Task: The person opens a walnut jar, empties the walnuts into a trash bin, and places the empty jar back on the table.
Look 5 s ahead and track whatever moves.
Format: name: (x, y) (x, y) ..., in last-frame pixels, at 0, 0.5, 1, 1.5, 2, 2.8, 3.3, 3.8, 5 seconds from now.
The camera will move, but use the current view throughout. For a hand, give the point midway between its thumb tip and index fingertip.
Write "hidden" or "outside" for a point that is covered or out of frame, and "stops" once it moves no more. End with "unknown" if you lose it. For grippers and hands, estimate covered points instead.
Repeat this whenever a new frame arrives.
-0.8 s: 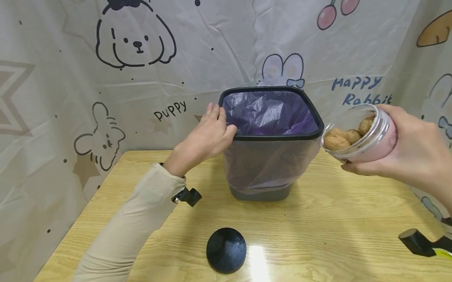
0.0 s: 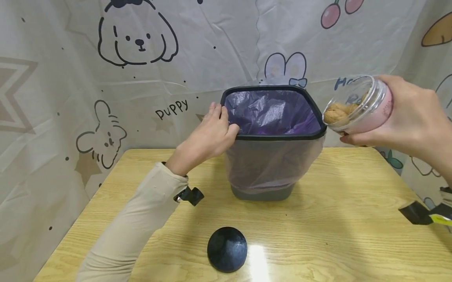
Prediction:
clear plastic jar: (359, 106) (335, 93) (325, 89) (322, 88) (314, 93) (314, 93) (309, 94) (308, 96) (303, 99)
bunch of brown walnuts: (343, 112) (320, 100) (311, 96) (309, 96) (302, 102) (282, 136) stops
right hand: (353, 112) (332, 98) (324, 93) (322, 93) (316, 94) (316, 96) (312, 92) (310, 93) (303, 93)

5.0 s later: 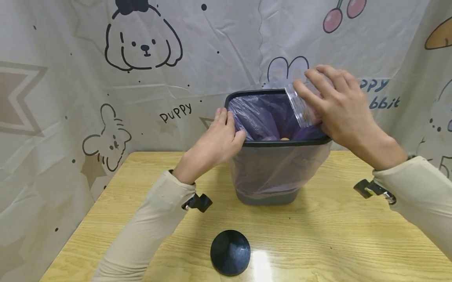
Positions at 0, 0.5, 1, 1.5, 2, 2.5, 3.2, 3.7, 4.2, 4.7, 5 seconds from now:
clear plastic jar: (306, 102) (304, 103) (305, 100) (303, 100) (304, 100) (307, 104) (328, 97) (350, 100) (371, 122) (353, 169) (340, 184)
bunch of brown walnuts: (285, 139) (285, 139) (285, 139) (291, 123) hidden hidden hidden hidden hidden hidden hidden
right hand: (306, 96) (304, 97) (305, 94) (302, 92) (301, 97) (305, 102) (331, 99) (344, 107) (361, 127) (343, 172) (331, 183)

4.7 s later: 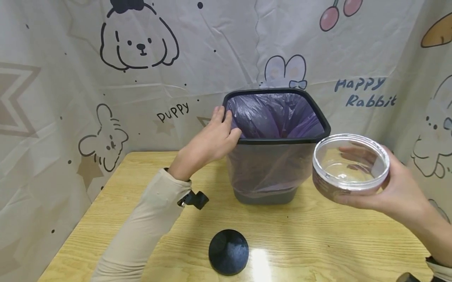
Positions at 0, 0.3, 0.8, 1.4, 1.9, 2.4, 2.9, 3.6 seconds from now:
clear plastic jar: (350, 168) (336, 182) (312, 203) (296, 221) (292, 226) (287, 230) (292, 232) (291, 233)
right hand: (340, 170) (328, 182) (306, 202) (292, 220) (289, 225) (284, 230) (290, 231) (290, 231)

